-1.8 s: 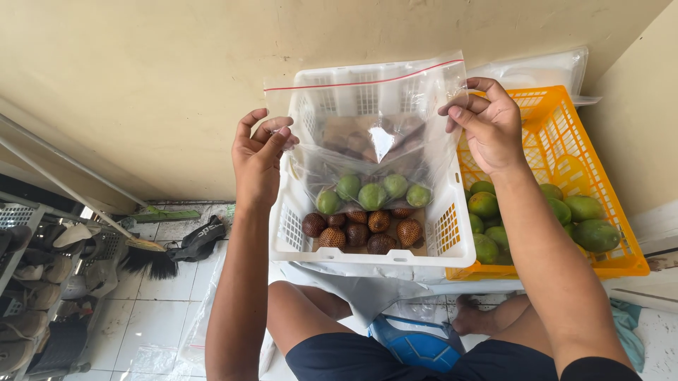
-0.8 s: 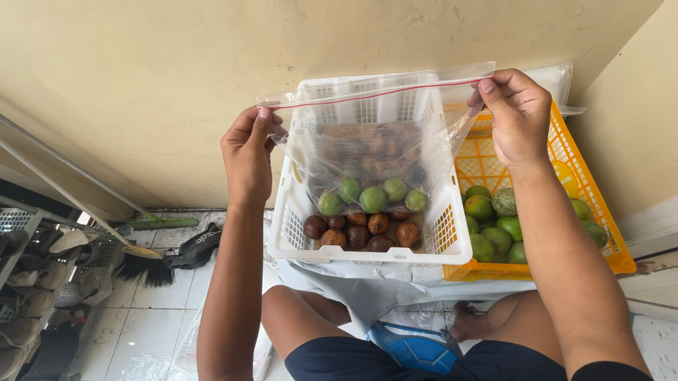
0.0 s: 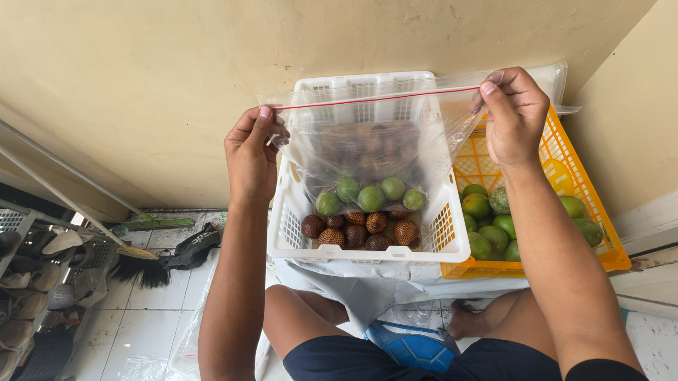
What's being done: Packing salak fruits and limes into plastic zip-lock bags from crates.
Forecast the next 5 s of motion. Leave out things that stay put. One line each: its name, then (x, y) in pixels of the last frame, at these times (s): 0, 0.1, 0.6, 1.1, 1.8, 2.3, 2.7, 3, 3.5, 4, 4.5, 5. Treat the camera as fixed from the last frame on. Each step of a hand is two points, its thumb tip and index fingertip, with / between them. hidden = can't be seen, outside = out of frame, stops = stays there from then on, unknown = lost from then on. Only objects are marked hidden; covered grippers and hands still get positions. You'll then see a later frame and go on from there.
clear zip-lock bag of green limes: (371, 155) (370, 154) (370, 154) (369, 156) (370, 156) (368, 157) (365, 159) (363, 161) (360, 164) (358, 165) (357, 169) (355, 173)
left hand: (267, 111)/(277, 111) (267, 111)/(276, 116) (265, 110)/(275, 114) (267, 112)/(277, 116) (271, 113)/(280, 117) (274, 113)/(281, 121) (277, 115)/(289, 118) (278, 116)/(289, 121) (286, 118)/(298, 120) (288, 119)/(299, 124) (302, 122)/(313, 130) (316, 125)/(325, 132)
right hand: (486, 85)/(488, 86) (486, 84)/(487, 84) (482, 87)/(480, 87) (474, 100)/(473, 94) (465, 99)/(465, 100) (449, 106)/(455, 92) (441, 119)/(440, 85) (435, 112)/(430, 87) (419, 120)/(411, 86) (416, 122)/(403, 87) (400, 124)/(390, 97) (389, 130)/(374, 103)

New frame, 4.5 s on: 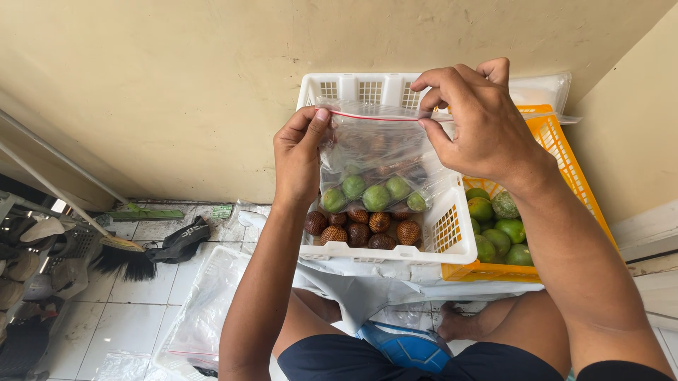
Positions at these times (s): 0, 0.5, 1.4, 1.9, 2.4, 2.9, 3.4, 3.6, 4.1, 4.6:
clear zip-lock bag of green limes: (377, 163) (376, 167) (377, 170) (379, 155) (381, 151) (379, 146) (383, 138) (376, 139) (376, 171) (377, 157)
left hand: (324, 112)/(333, 120) (338, 115)/(346, 123) (367, 127)/(371, 127) (323, 100)/(328, 99) (324, 121)/(310, 107) (323, 153)/(326, 155) (316, 142)/(323, 149) (309, 138)/(320, 149) (307, 140)/(310, 138) (313, 127)/(288, 99)
right hand: (424, 119)/(419, 91) (414, 124)/(403, 95) (397, 125)/(390, 97) (508, 93)/(564, 41) (452, 123)/(456, 115) (440, 165)/(443, 156) (426, 178)/(425, 170) (430, 166)/(433, 158) (436, 150)/(436, 138) (452, 112)/(469, 77)

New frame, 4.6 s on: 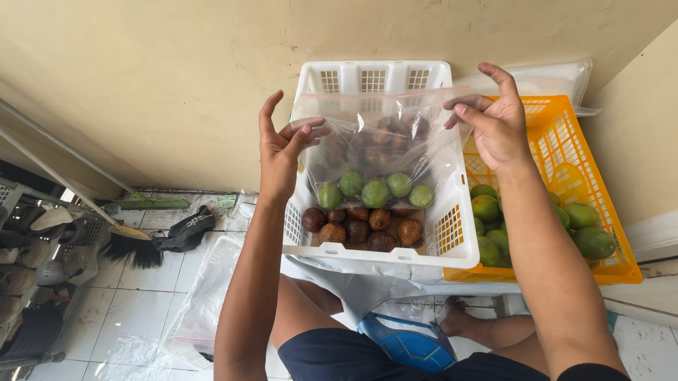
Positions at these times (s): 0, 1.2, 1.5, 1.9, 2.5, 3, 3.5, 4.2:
clear zip-lock bag of green limes: (376, 157) (384, 143) (387, 147) (385, 148) (389, 147) (390, 150) (390, 155) (385, 169)
left hand: (308, 126)/(282, 95) (330, 129)/(333, 123) (321, 108)/(331, 109) (303, 93)/(321, 98) (298, 81)/(300, 88) (295, 93)/(296, 74) (298, 101)/(301, 101) (301, 108)/(307, 105)
right hand: (459, 108)/(479, 69) (443, 145)/(452, 96) (462, 108)/(461, 104) (491, 86)/(485, 85) (518, 72)/(512, 73) (520, 82)/(521, 71) (523, 87)/(527, 83) (466, 138)/(463, 127)

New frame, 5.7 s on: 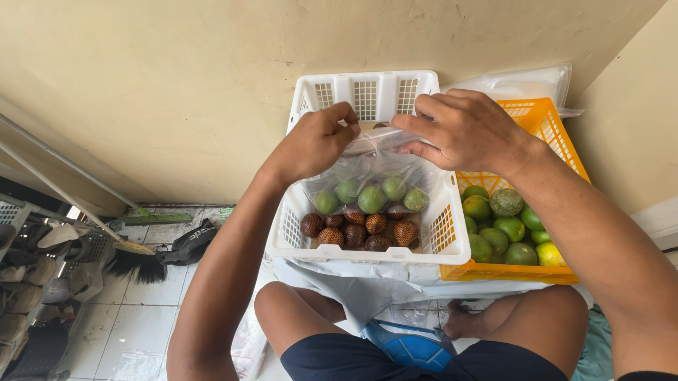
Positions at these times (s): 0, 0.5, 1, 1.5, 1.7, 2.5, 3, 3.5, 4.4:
clear zip-lock bag of green limes: (370, 176) (373, 173) (376, 171) (373, 175) (373, 177) (374, 188) (374, 187) (378, 186) (381, 185)
left hand: (350, 126)/(355, 133) (353, 142)/(358, 127) (334, 127)/(343, 133) (351, 150)/(352, 131) (354, 145)/(353, 138) (375, 173)/(360, 147) (367, 156)/(364, 151) (356, 154)/(365, 152) (363, 162)/(368, 155)
right hand: (400, 147)/(399, 123) (426, 136)/(428, 131) (454, 123)/(431, 115) (423, 144)/(429, 131) (425, 136)/(438, 138) (401, 165)/(401, 141) (407, 161)/(413, 150) (415, 148)/(403, 148) (409, 150)/(397, 152)

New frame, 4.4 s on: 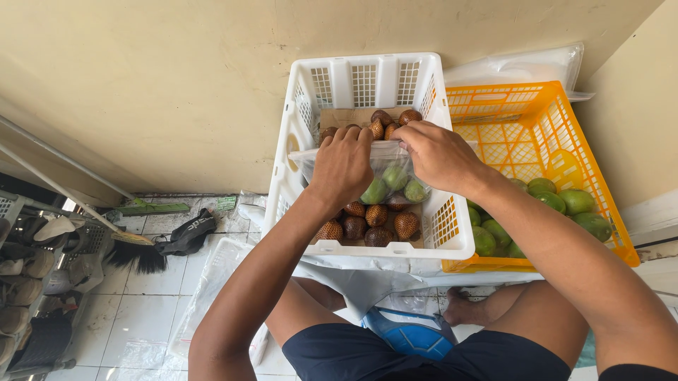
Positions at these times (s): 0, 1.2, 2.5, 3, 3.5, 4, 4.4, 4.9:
clear zip-lock bag of green limes: (379, 178) (376, 182) (374, 185) (381, 178) (379, 177) (363, 183) (358, 172) (505, 61)
left hand: (361, 153)/(366, 146) (362, 162)/(366, 161) (372, 163)/(369, 157) (377, 168)/(375, 168) (378, 164)/(369, 160) (369, 177)/(347, 171) (346, 137)/(332, 137) (288, 108)/(291, 115)
right hand: (409, 141)/(396, 143) (390, 165)/(390, 150) (384, 176)/(383, 160) (395, 162)/(394, 166) (391, 160)/(386, 167) (381, 181)/(380, 167) (387, 149)/(373, 156) (564, 34)/(566, 37)

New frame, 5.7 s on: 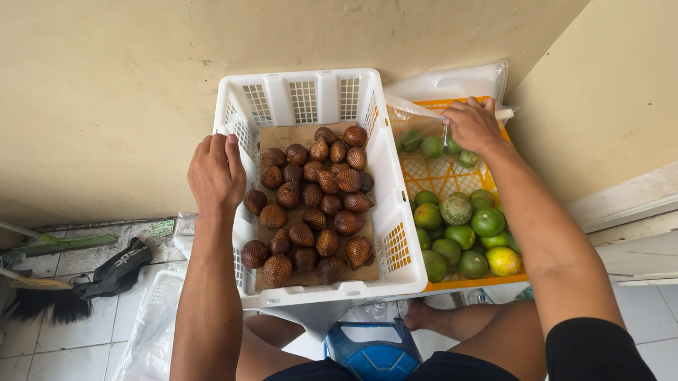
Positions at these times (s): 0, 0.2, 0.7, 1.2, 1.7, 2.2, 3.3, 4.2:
left hand: (229, 135)/(230, 154) (231, 135)/(232, 156) (238, 135)/(237, 157) (244, 139)/(247, 164) (252, 140)/(254, 166) (265, 158)/(264, 171) (292, 186)/(296, 185) (267, 193)/(284, 188)
right hand: (448, 119)/(449, 125) (444, 120)/(444, 115) (448, 152)/(455, 154) (455, 169)/(457, 163) (443, 170)/(437, 162) (454, 163)/(453, 165) (457, 164)/(461, 163) (458, 164)/(463, 165)

